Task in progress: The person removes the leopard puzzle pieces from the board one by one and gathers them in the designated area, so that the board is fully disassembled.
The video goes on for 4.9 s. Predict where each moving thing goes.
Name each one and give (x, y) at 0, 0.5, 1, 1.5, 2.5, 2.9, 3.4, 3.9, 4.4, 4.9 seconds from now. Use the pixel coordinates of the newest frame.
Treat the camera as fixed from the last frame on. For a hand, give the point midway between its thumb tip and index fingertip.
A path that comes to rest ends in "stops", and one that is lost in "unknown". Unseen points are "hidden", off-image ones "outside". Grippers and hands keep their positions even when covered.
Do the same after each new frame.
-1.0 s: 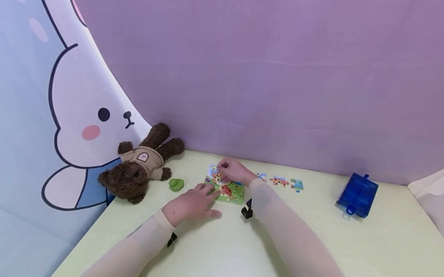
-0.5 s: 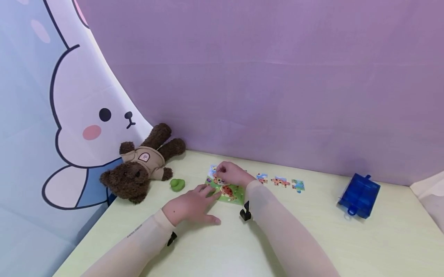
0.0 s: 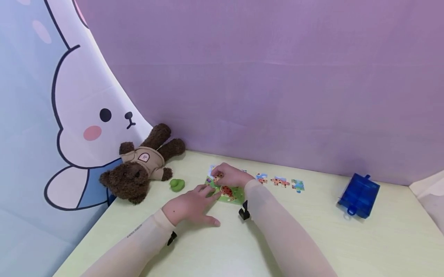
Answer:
jigsaw piece with leopard cheek and grass: (212, 181) (212, 181) (212, 180) (213, 179) (212, 179) (214, 176) (231, 165) (257, 171) (262, 188) (261, 189)
right hand: (212, 180) (212, 182) (212, 181) (212, 177) (210, 177) (213, 172) (227, 162) (254, 166) (259, 186) (257, 186)

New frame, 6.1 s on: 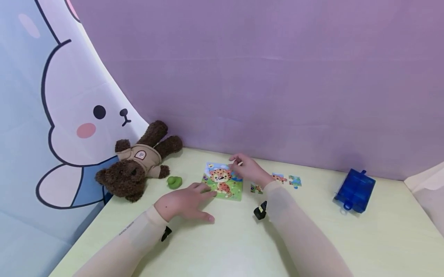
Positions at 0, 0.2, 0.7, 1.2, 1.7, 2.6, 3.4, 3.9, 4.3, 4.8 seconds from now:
jigsaw piece with leopard face: (223, 181) (223, 181) (223, 181) (223, 181) (223, 181) (223, 179) (223, 178) (223, 177) (225, 174) (232, 171)
right hand: (228, 163) (224, 165) (221, 172) (219, 177) (220, 178) (221, 177) (223, 174) (224, 171) (225, 169) (232, 165)

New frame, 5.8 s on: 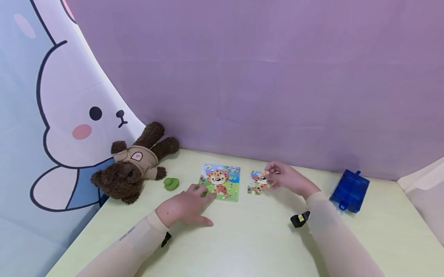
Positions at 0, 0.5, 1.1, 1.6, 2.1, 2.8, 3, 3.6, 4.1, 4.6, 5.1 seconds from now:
jigsaw piece with leopard face: (263, 180) (271, 188) (272, 192) stops
left hand: (214, 208) (214, 209) (214, 209) (214, 209) (214, 208) (214, 209) (214, 209) (214, 208) (214, 209) (223, 207) (224, 206)
right hand: (265, 175) (271, 184) (272, 185) (271, 184) (266, 178) (235, 175) (230, 176) (223, 181) stops

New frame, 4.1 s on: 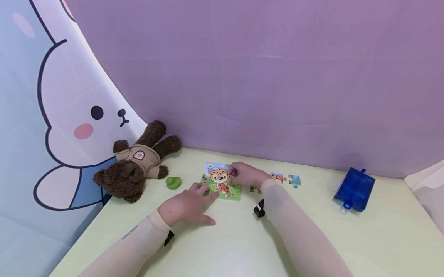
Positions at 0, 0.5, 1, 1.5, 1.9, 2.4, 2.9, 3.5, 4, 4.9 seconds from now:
jigsaw piece with blue pond and grass: (236, 182) (236, 182) (236, 180) (235, 179) (235, 175) (244, 172) (269, 176) (293, 188) (297, 194) (295, 194)
left hand: (216, 207) (225, 206) stops
right hand: (226, 180) (226, 180) (226, 179) (228, 176) (231, 171) (241, 167) (268, 170) (289, 182) (290, 190) (288, 184)

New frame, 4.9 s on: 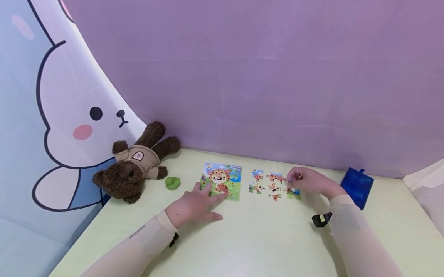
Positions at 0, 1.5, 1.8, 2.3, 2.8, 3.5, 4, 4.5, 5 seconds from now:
left hand: (225, 206) (209, 209) (208, 209) (206, 210) (207, 211) (206, 211) (206, 211) (210, 210) (213, 212)
right hand: (286, 184) (229, 169) (219, 169) (207, 174) (205, 183) (208, 189) (206, 187) stops

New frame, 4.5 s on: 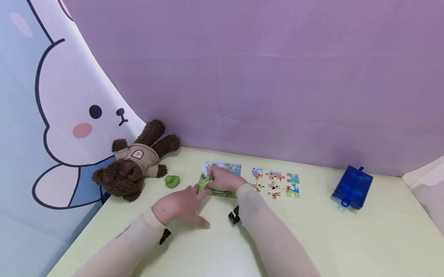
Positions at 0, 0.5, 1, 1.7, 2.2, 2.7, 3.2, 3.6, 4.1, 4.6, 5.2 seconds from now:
green grass corner jigsaw piece: (204, 184) (204, 183) (205, 181) (217, 173) (242, 168) (261, 172) (256, 196) (254, 199) stops
right hand: (206, 183) (205, 183) (205, 179) (219, 167) (242, 163) (261, 168) (255, 191) (254, 196) (253, 198) (252, 198) (251, 192)

